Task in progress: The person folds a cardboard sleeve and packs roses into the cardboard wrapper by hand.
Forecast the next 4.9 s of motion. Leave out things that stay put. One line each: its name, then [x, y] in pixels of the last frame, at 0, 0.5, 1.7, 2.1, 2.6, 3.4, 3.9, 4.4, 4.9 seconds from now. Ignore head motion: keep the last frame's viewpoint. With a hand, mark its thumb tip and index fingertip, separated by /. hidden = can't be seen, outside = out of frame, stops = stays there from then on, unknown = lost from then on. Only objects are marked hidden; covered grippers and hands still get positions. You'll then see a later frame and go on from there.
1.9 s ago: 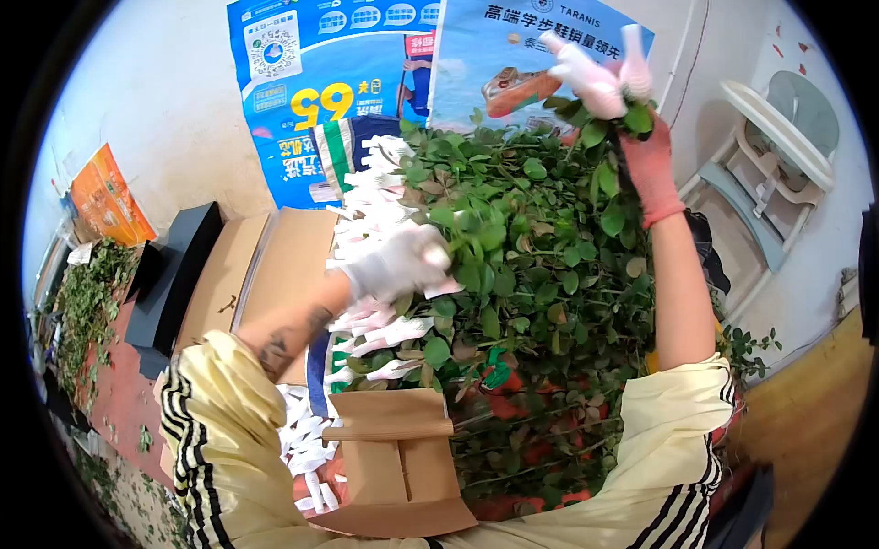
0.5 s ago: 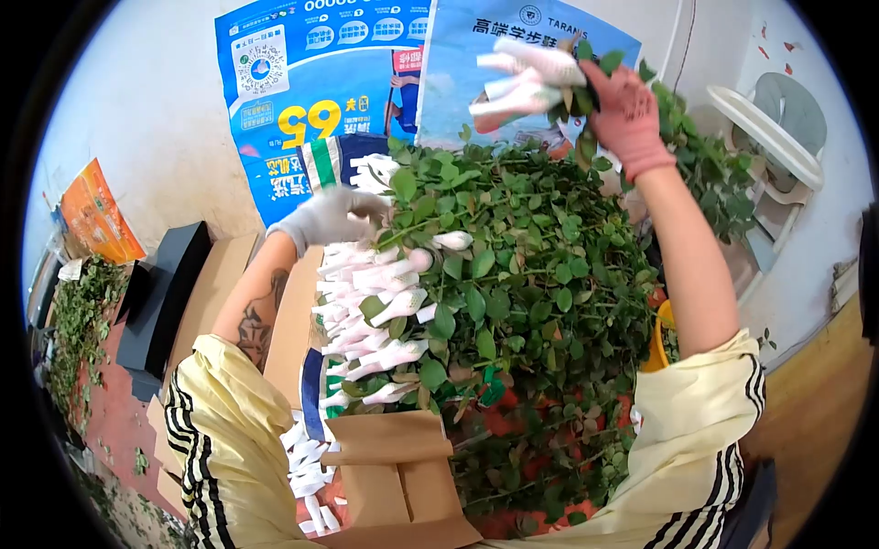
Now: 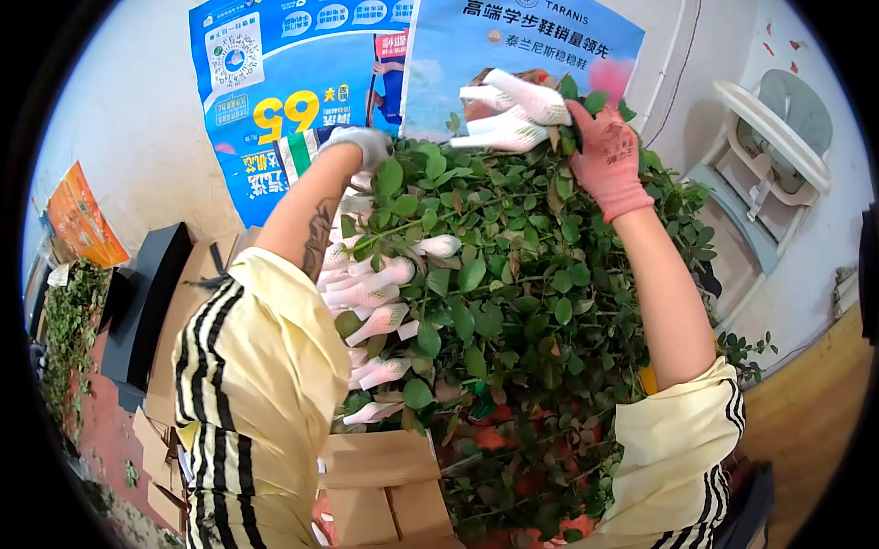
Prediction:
bunch of pink roses: [570, 124] [528, 131] hidden outside outside outside outside outside hidden
left hand: [379, 167]/[385, 153] [383, 187]/[379, 179] [413, 500]/[188, 55] unknown
right hand: [574, 139]/[564, 99] [540, 152]/[529, 97] unknown

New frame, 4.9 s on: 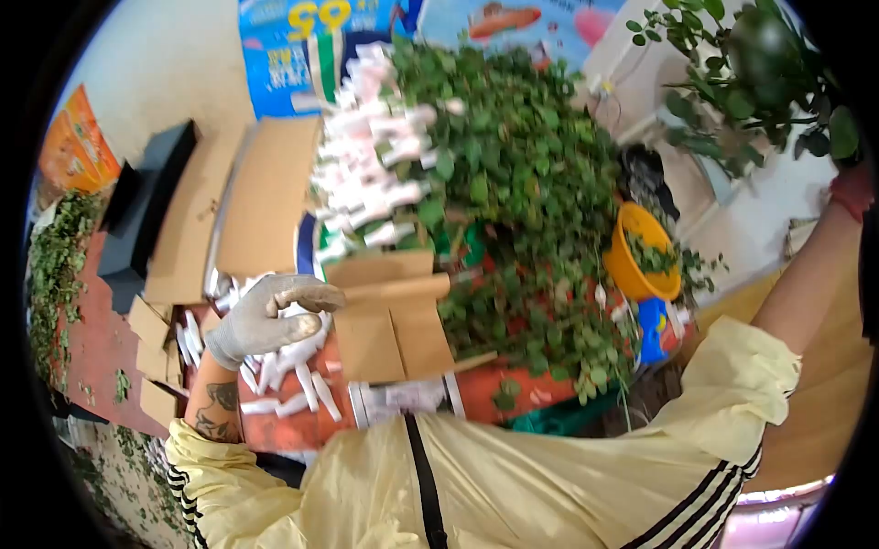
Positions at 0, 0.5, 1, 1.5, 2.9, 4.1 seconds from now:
bunch of pink roses: [762, 82] [454, 331] [416, 339] [406, 341] [402, 335] [410, 339]
corrugated cardboard wrapper: [389, 318] [370, 330] [385, 341] stops
left hand: [317, 328]/[337, 299] [320, 404]/[346, 384] [324, 368]/[345, 351] [360, 355]/[361, 345] [354, 360]/[364, 349] [338, 375]/[338, 368]
right hand: [777, 121]/[785, 105] [459, 326]/[437, 311] [407, 340]/[401, 305] [426, 340]/[405, 324] [408, 374]/[404, 359] [407, 369]/[406, 359]

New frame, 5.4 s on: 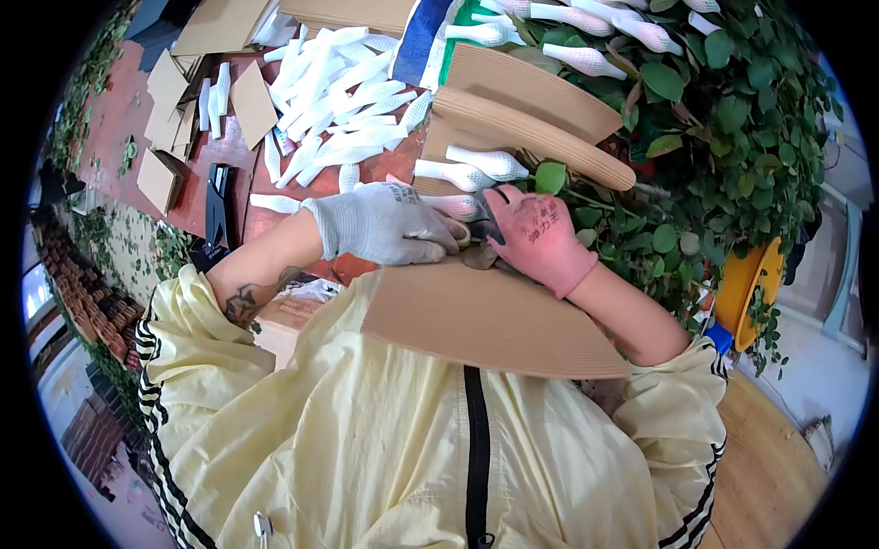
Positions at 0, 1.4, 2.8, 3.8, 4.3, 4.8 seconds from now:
bunch of pink roses: [511, 209] [522, 214] [513, 217] [519, 225] [510, 222] [505, 220]
white foam net sleeve: [456, 174] [456, 174] [460, 190] [374, 167] stops
left hand: [437, 252]/[447, 246] [450, 224]/[464, 212] [437, 198]/[447, 178] [438, 234]/[469, 197] [431, 240]/[466, 206] [430, 239]/[467, 211]
right hand: [492, 235]/[493, 195] [487, 264]/[494, 244] [503, 214]/[492, 194] [529, 189]/[534, 171] [512, 195]/[512, 172] [505, 196]/[500, 168]

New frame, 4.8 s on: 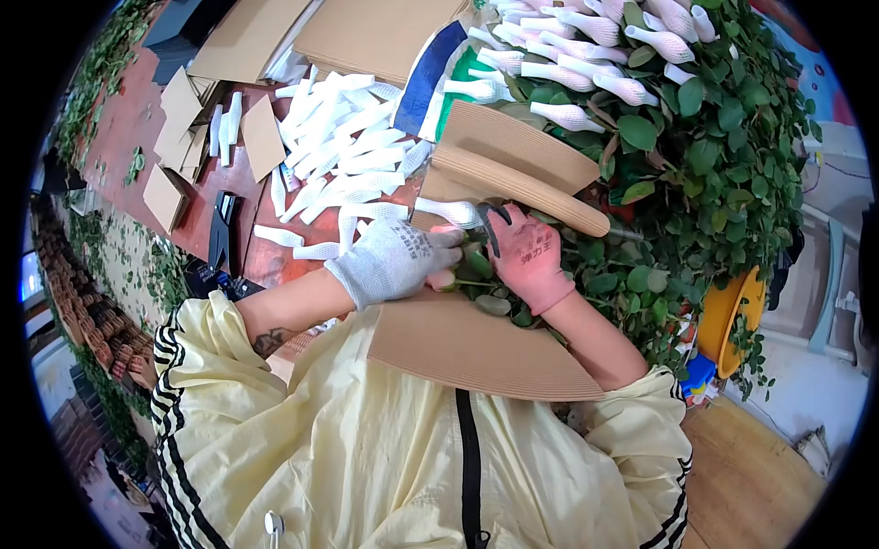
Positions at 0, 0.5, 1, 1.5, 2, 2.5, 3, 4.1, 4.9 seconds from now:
bunch of pink roses: [492, 264] [492, 264] [499, 268] [506, 284] [537, 276] [540, 281] [543, 278] [548, 285] [542, 280]
left hand: [423, 279]/[457, 254] [428, 218]/[436, 199] [403, 214]/[427, 198] [456, 258]/[481, 227] [449, 253]/[463, 222] [449, 257]/[465, 226] [455, 259]/[467, 229] stops
right hand: [492, 242]/[488, 216] [493, 238]/[488, 214] [496, 234]/[494, 221] [494, 227]/[491, 218] [765, 35]/[759, 18] unknown

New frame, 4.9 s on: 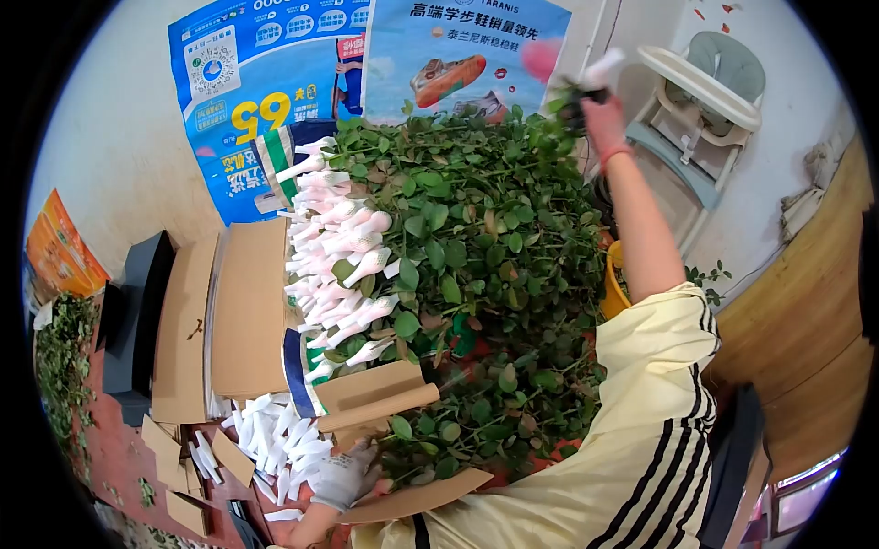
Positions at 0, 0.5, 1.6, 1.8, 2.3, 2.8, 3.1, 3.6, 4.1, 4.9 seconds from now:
bunch of pink roses: [437, 442] [437, 445] [436, 446] [436, 445] [416, 449] [402, 465] stops
single pink rose: [577, 103] [661, 100] [466, 184] [634, 94] [696, 109] [347, 396] [333, 412] [325, 481] [683, 178] [374, 469]
white foam net sleeve: [602, 69] [722, 94] [424, 178] [413, 205] [378, 296] [343, 412] [314, 420] [318, 469] [348, 472] [391, 472]
left hand: [379, 469]/[373, 447] [378, 470]/[374, 449] [378, 469]/[373, 449] [378, 469]/[374, 447] [377, 468]/[373, 458] [333, 492]/[269, 418] [312, 466]/[281, 424] [298, 520]/[277, 494] [289, 478]/[285, 445] [372, 508]/[351, 465]
right hand: [582, 103]/[583, 94] [679, 89]/[692, 82] [485, 180]/[477, 164] [643, 110]/[642, 106] [720, 130]/[733, 106] [404, 349]/[381, 318] [442, 391]/[406, 348] [377, 439]/[346, 416] [729, 177]/[752, 135] [418, 432]/[376, 426]

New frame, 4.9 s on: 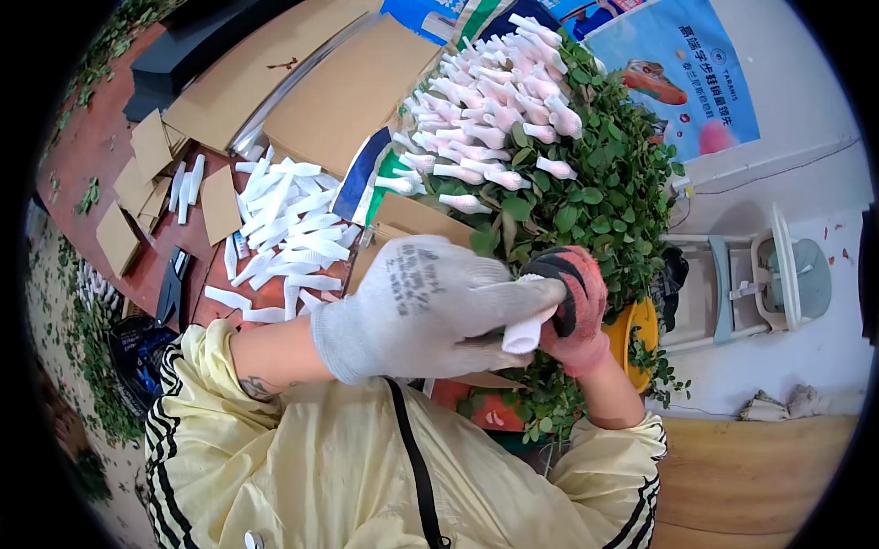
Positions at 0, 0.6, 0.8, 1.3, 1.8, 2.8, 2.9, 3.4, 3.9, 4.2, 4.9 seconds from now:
bunch of pink roses: [454, 325] [454, 325] [454, 325] [415, 332] [423, 329] [418, 323] [416, 322] [421, 314] [417, 314] [417, 315] [421, 309]
single pink rose: [543, 309] [552, 296] [550, 303] [397, 277] [405, 271] stops
white foam net sleeve: [527, 324] [373, 211] hidden hidden hidden hidden hidden hidden hidden hidden hidden
left hand: [510, 351]/[543, 290] [349, 210]/[363, 178] [319, 217]/[318, 182] [395, 322]/[399, 298] [386, 335]/[393, 296] [376, 316]/[381, 306] [377, 317]/[381, 308] [379, 290]/[388, 284] [377, 297]/[387, 281] [380, 303]/[388, 282] [374, 316]/[390, 281]
right hand: [537, 304]/[531, 271] [552, 301]/[558, 264] [538, 308]/[548, 277] [424, 299]/[415, 282] [421, 287]/[412, 273] [417, 298]/[419, 294] [411, 299]/[417, 294] [412, 315]/[417, 309] [407, 321]/[415, 312] [401, 332]/[408, 318] [392, 337]/[399, 325]

